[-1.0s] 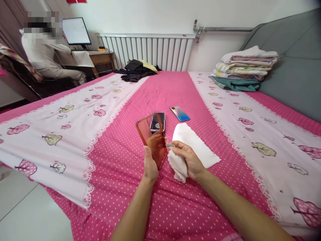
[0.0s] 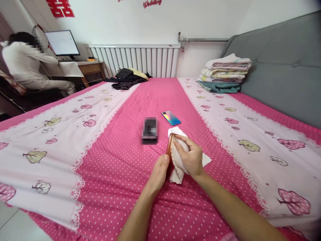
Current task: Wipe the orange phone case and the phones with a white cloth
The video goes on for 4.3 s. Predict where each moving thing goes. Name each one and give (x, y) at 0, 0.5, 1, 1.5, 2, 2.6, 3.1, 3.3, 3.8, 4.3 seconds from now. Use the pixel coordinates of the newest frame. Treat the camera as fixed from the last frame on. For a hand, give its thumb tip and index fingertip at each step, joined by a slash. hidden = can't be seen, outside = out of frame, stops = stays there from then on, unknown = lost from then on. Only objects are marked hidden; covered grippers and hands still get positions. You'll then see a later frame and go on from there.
translucent orange phone case: (170, 153) (169, 152) (166, 147) (167, 156) (170, 156) (158, 150) (151, 150) stops
white wiping cloth: (178, 163) (177, 163) (172, 168) (177, 163) (178, 164) (165, 171) (169, 167) (172, 169) stops
left hand: (167, 156)/(176, 155) (166, 156)/(175, 158) (159, 152)/(171, 153) (163, 152)/(175, 148) (167, 154)/(176, 147) (148, 146)/(162, 144) (138, 145)/(159, 141) stops
right hand: (175, 142)/(175, 136) (171, 145)/(168, 138) (165, 154)/(159, 148) (173, 147)/(173, 139) (174, 146)/(174, 142) (161, 172)/(155, 171) (164, 163)/(161, 163) (167, 157)/(165, 156) stops

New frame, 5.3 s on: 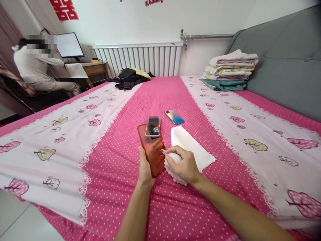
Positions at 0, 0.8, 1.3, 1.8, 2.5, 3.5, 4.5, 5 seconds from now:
translucent orange phone case: (152, 149) (153, 149) (153, 149) (153, 149) (153, 149) (149, 139) (167, 146) (166, 147)
white wiping cloth: (173, 167) (173, 167) (172, 166) (172, 166) (172, 166) (177, 165) (183, 158) (179, 164)
left hand: (141, 143)/(161, 139) (142, 144)/(162, 139) (142, 144)/(161, 140) (141, 144)/(161, 139) (142, 144)/(161, 139) (151, 146)/(150, 138) (172, 155)/(157, 140) (169, 155)/(158, 140)
right hand: (167, 157)/(165, 154) (167, 157)/(165, 155) (167, 157)/(165, 155) (167, 158)/(165, 155) (166, 158)/(164, 156) (172, 150)/(172, 146) (183, 140)/(184, 137) (175, 146)/(173, 144)

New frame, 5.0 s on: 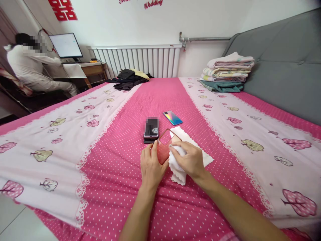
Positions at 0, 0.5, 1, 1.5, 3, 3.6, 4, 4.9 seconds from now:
translucent orange phone case: (165, 147) (166, 150) (168, 149) (167, 147) (163, 146) (165, 157) (156, 151) (149, 149)
white wiping cloth: (177, 165) (177, 166) (184, 161) (172, 172) (178, 164) (182, 163) (177, 167) (177, 168)
left hand: (167, 156)/(156, 141) (166, 158)/(160, 142) (174, 159)/(161, 142) (156, 160)/(158, 142) (168, 156)/(153, 140) (164, 151)/(168, 144) (151, 147)/(156, 139) (146, 147)/(146, 137)
right hand: (173, 147)/(172, 145) (172, 149)/(170, 148) (182, 138)/(182, 137) (163, 160)/(160, 159) (173, 146)/(173, 144) (174, 145)/(174, 143) (168, 154)/(165, 151) (169, 153)/(171, 155)

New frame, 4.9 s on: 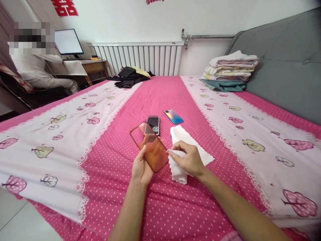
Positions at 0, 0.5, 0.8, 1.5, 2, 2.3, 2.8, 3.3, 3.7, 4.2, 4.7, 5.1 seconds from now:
translucent orange phone case: (150, 147) (152, 151) (151, 150) (162, 153) (167, 155) (168, 155) (166, 151) (157, 152) (149, 149) (145, 150) (145, 151) (147, 151)
white wiping cloth: (178, 167) (167, 166) (160, 177) (171, 164) (181, 164) (177, 161) (171, 164) (166, 171) (163, 177) (168, 175) (177, 173) (181, 168)
left hand: (147, 145)/(147, 134) (139, 145)/(154, 137) (136, 146)/(153, 136) (153, 149)/(166, 140) (157, 149)/(169, 139) (159, 151)/(171, 144) (158, 150)/(171, 144) (146, 148)/(163, 140) (135, 145)/(149, 135) (127, 147)/(148, 136) (128, 146)/(148, 135) (129, 145)/(148, 135)
right hand: (170, 152)/(172, 153) (162, 165)/(160, 164) (156, 175)/(152, 176) (165, 157)/(164, 156) (175, 145)/(176, 146) (169, 153)/(168, 152) (165, 160)/(163, 158) (160, 167)/(156, 167) (159, 177)/(154, 176) (161, 170)/(156, 169) (166, 162)/(163, 161) (171, 157)/(171, 152)

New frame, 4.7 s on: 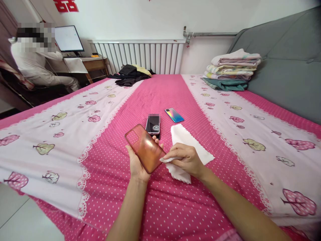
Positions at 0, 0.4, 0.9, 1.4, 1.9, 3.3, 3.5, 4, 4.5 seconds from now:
translucent orange phone case: (145, 149) (148, 149) (152, 151) (160, 153) (167, 162) (155, 152) (153, 139) (147, 146) (151, 147)
white wiping cloth: (177, 171) (181, 166) (179, 167) (182, 166) (184, 161) (183, 160) (180, 160) (173, 167) (175, 169)
left hand: (128, 144)/(148, 133) (129, 143)/(148, 133) (138, 142)/(155, 134) (148, 143)/(160, 140) (162, 147)/(168, 146) (147, 142)/(158, 136) (161, 152)/(152, 131) (160, 147)/(159, 140) (160, 154)/(160, 147)
right hand: (167, 160)/(164, 159) (172, 155)/(171, 150) (168, 160)/(168, 155) (170, 154)/(173, 151) (175, 146)/(179, 145) (182, 137)/(183, 136) (180, 138)/(182, 137) (166, 153)/(170, 149) (167, 162)/(173, 158)

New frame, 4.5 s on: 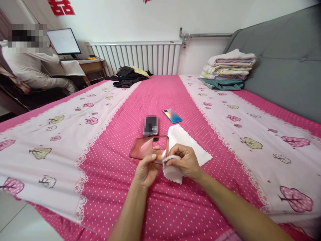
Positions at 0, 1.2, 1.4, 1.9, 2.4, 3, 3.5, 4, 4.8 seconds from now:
translucent orange phone case: (149, 149) (159, 147) (160, 144) (164, 148) (167, 154) (171, 158) (160, 149) (159, 146) (162, 146)
white wiping cloth: (173, 170) (178, 168) (175, 169) (174, 169) (179, 164) (189, 153) (177, 166) stops
left hand: (157, 155)/(158, 148) (163, 157)/(165, 152) (163, 151)/(161, 147) (169, 159)/(165, 143) (169, 165)/(169, 145) (170, 170)/(171, 148) (164, 159)/(161, 143) (162, 156)/(155, 139) (163, 157)/(155, 137)
right hand: (164, 163)/(171, 159) (169, 159)/(176, 156) (165, 161)/(173, 157) (164, 157)/(172, 157) (172, 146)/(178, 149) (189, 130)/(191, 137) (170, 148)/(173, 150) (168, 148)/(169, 150) (170, 154)/(172, 151)

